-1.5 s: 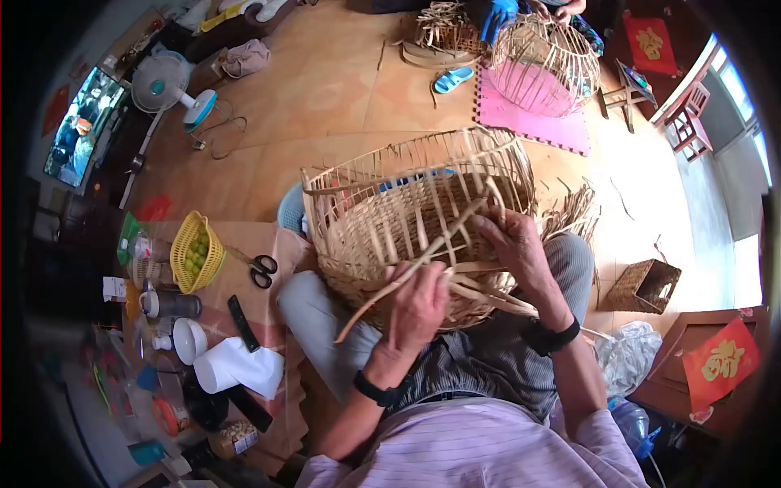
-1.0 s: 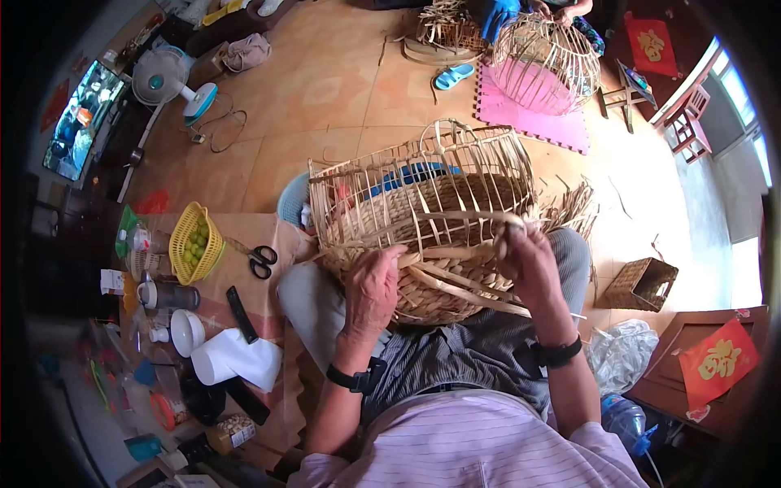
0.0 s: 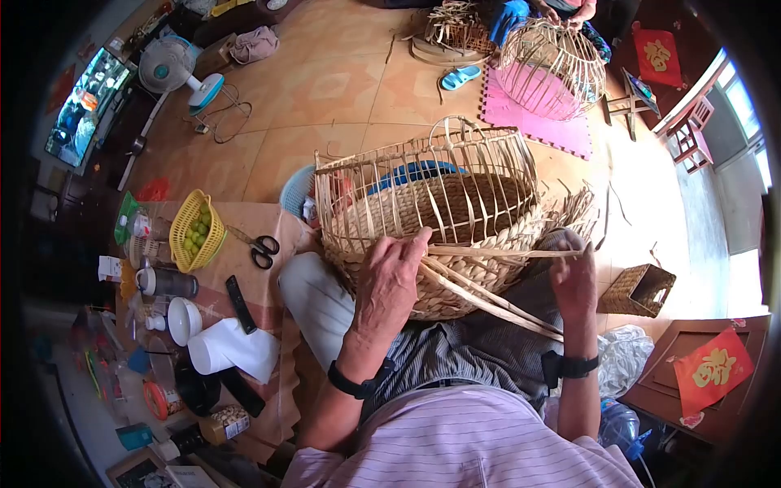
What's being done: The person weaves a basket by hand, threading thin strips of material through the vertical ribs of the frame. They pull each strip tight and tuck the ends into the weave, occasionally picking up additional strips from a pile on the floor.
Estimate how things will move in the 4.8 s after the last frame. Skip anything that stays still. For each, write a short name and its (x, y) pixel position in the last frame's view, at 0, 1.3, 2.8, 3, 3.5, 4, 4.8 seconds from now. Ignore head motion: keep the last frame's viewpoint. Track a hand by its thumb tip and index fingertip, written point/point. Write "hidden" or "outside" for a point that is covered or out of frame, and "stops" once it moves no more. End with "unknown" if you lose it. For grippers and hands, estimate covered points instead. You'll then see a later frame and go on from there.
tan straw weaving strip: (506, 253) (463, 260) hidden (551, 304) (522, 308) (493, 311) (491, 300)
tan straw weaving strip: (488, 301) (536, 195) (390, 172) (404, 182) (442, 228) (416, 215) (513, 245)
left hand: (412, 257)/(426, 228) (431, 257)/(424, 244) (431, 234)/(421, 238) (432, 234)/(420, 240) (441, 241)/(426, 238) (431, 258)/(423, 229) (421, 268)/(441, 241)
right hand: (591, 243)/(570, 235) (463, 277)/(470, 243) (437, 196)/(439, 173) (451, 210)/(457, 197) (498, 277)/(515, 267) (459, 266)/(470, 252) (565, 267)/(545, 273)

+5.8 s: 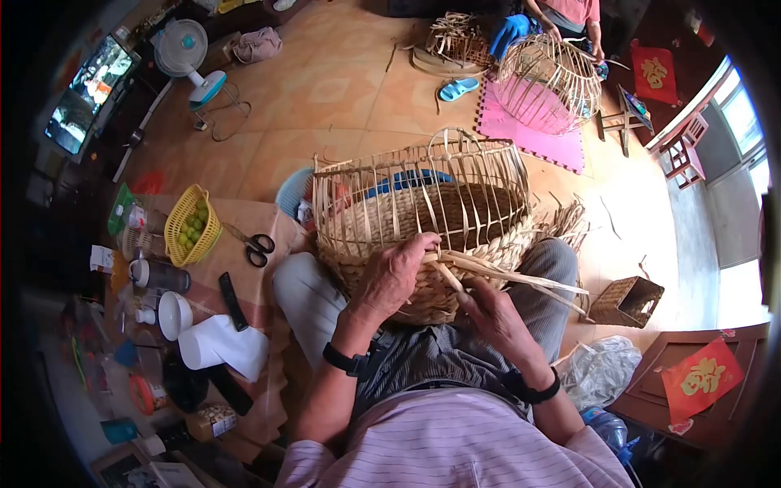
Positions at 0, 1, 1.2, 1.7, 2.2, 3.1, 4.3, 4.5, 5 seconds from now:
tan straw weaving strip: (454, 283) (471, 251) (468, 254) (464, 272) (449, 275) (450, 269) (402, 240) (464, 243) (485, 240)
tan straw weaving strip: (512, 276) (546, 279) stops
left hand: (420, 252)/(433, 236) (421, 279)/(436, 240) (425, 280)/(435, 243) (428, 271)/(431, 251) (440, 258)/(432, 249) (442, 267)/(436, 259) (301, 270)/(299, 259) (302, 273)/(297, 257) (311, 270)/(312, 256)
right hand: (461, 299)/(462, 290) (455, 223)/(448, 210) (450, 226)/(448, 217) (458, 256)/(452, 241) (459, 260)/(449, 246) (463, 251)/(464, 235) (470, 253)/(482, 250) (525, 249)/(531, 245) (526, 241)/(524, 248)

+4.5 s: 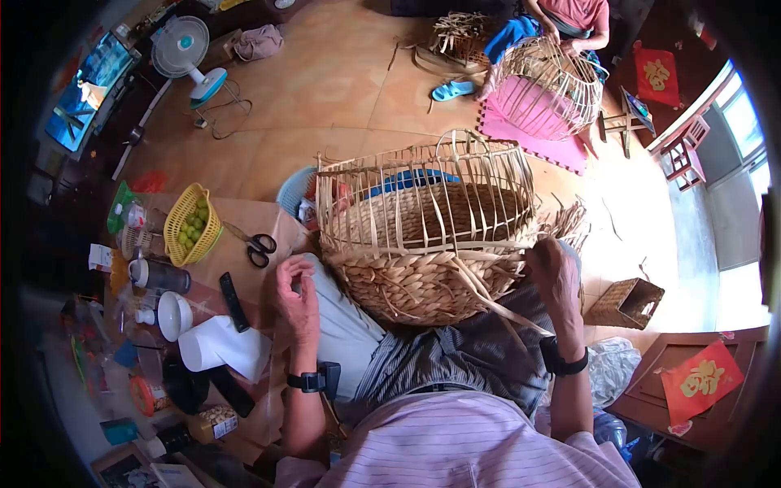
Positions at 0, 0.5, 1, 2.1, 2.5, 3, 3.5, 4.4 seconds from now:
tan straw weaving strip: (470, 245) (498, 241) (551, 262) hidden hidden hidden hidden (491, 285)
tan straw weaving strip: (494, 305) (494, 305) (471, 285) (511, 171) (454, 146) (426, 159) (466, 194) (518, 248)
left hand: (306, 275)/(301, 258) (316, 272)/(317, 258) (449, 259)/(465, 240) (461, 264)/(457, 232) (460, 256)/(454, 219) (458, 250)/(453, 230) (469, 238)/(458, 233) (420, 255)/(426, 243)
right hand: (531, 251)/(537, 248) (532, 244)/(530, 250) (495, 303)/(497, 291) (497, 181)/(494, 193) (461, 187)/(461, 181) (463, 188)/(457, 172) (518, 227)/(518, 222) (529, 249)/(524, 253)

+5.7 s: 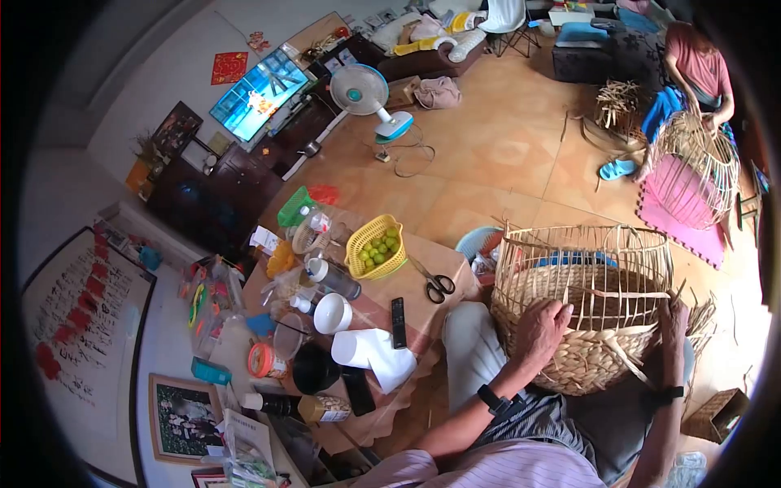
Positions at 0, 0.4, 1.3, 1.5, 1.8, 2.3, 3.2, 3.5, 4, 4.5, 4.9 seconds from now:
partly woven straw basket: (582, 305) (585, 302) (581, 304) (582, 304) (585, 304) (600, 303) (584, 309) (582, 307) (576, 305) stops
tan straw weaving strip: (625, 359) (625, 359) (625, 359) (625, 359) (625, 359) (617, 360) (649, 315) (637, 273) (603, 233) (587, 266) (590, 313)
tan straw weaving strip: (635, 329) (636, 329) (624, 298) (629, 294) (618, 336) (656, 339) (613, 339) (608, 331) (602, 343) stops
left hand: (570, 307)/(559, 314) (565, 312)/(550, 320) (532, 308)/(525, 315) (532, 290)/(523, 297) (533, 293)/(526, 290) (566, 333)/(586, 313) (577, 335)/(581, 318) (578, 330)/(576, 323) (577, 322)/(573, 319) (579, 318)/(576, 315) (585, 319)/(578, 315)
right hand: (665, 296)/(663, 302) (662, 298)/(668, 300) (647, 304)/(654, 309) (648, 301)/(648, 306) (673, 335)/(661, 337) (619, 394)/(622, 381) (607, 360)/(613, 340) (629, 270)/(622, 275) (595, 276)/(597, 277) (605, 281)/(608, 262) (623, 355)/(628, 347)

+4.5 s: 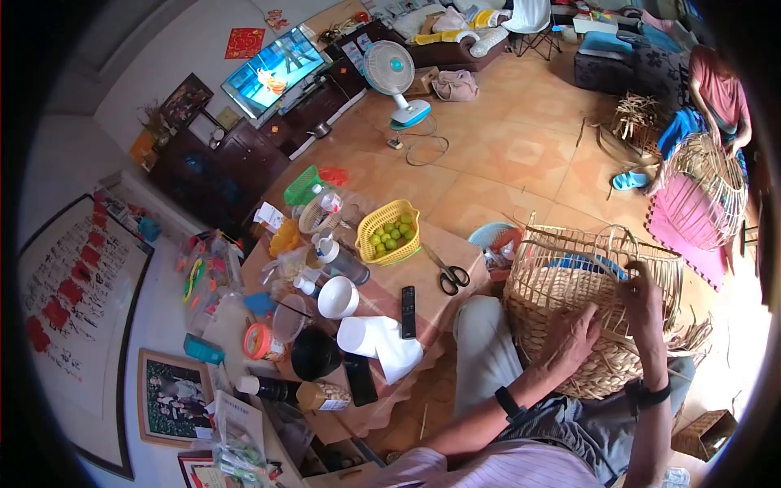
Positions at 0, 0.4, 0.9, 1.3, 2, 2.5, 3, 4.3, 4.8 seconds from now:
partly woven straw basket: (591, 310) (593, 311) (599, 312) (611, 307) (604, 311) (608, 309) (607, 308) (594, 310) (596, 312)
tan straw weaving strip: (614, 268) (611, 315) (635, 321) (621, 332) (657, 366) (651, 357) (637, 343) hidden hidden
tan straw weaving strip: (628, 344) (628, 344) (628, 344) (635, 348) (631, 357) (676, 334) (668, 299) (606, 276) (622, 280)
left hand: (596, 321)/(593, 317) (600, 322)/(595, 317) (592, 322)/(596, 317) (594, 330)/(609, 320) (603, 327)/(613, 317) (603, 332)/(610, 323) (607, 332)/(606, 323) (597, 341)/(597, 333) (612, 323)/(604, 319)
right hand: (622, 286)/(627, 268) (634, 360)/(638, 353) (658, 329)/(652, 346) (616, 369)/(607, 379) (606, 394)/(598, 393) (692, 350)/(672, 364) (646, 350)/(645, 337) (623, 293)/(621, 288) (632, 322)/(640, 312)

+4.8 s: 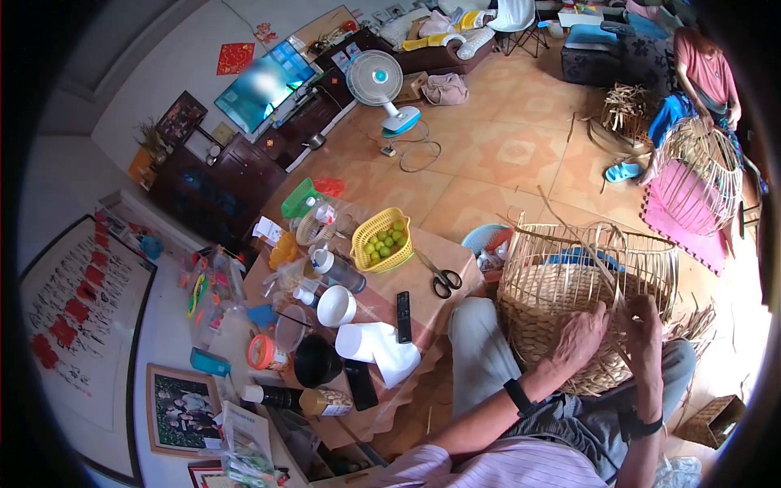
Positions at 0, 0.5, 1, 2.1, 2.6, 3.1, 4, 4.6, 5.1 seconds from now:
partly woven straw basket: (587, 307) (589, 308) (589, 308) (600, 302) (611, 299) (610, 297) (600, 297) (587, 303) (598, 302)
tan straw weaving strip: hidden hidden (615, 367) (681, 345) (576, 393) (570, 388) (595, 367) (632, 332) (650, 333)
tan straw weaving strip: (607, 274) (616, 298) (623, 324) hidden (670, 354) (667, 351) (645, 351) stops
left hand: (604, 317)/(595, 313) (598, 327)/(603, 306) (589, 344)/(606, 315) (607, 340)/(614, 326) (597, 336)/(603, 330) (604, 339)/(615, 319) (610, 331)/(612, 325) (596, 337)/(602, 327) (606, 339)/(610, 319)
right hand: (624, 315)/(633, 305) (612, 352)/(613, 347) (625, 360)/(618, 366) (704, 339)/(698, 333) (635, 361)/(620, 369) (620, 353)/(597, 365) (626, 335)/(629, 330) (663, 339)/(663, 343) (699, 342)/(699, 344)

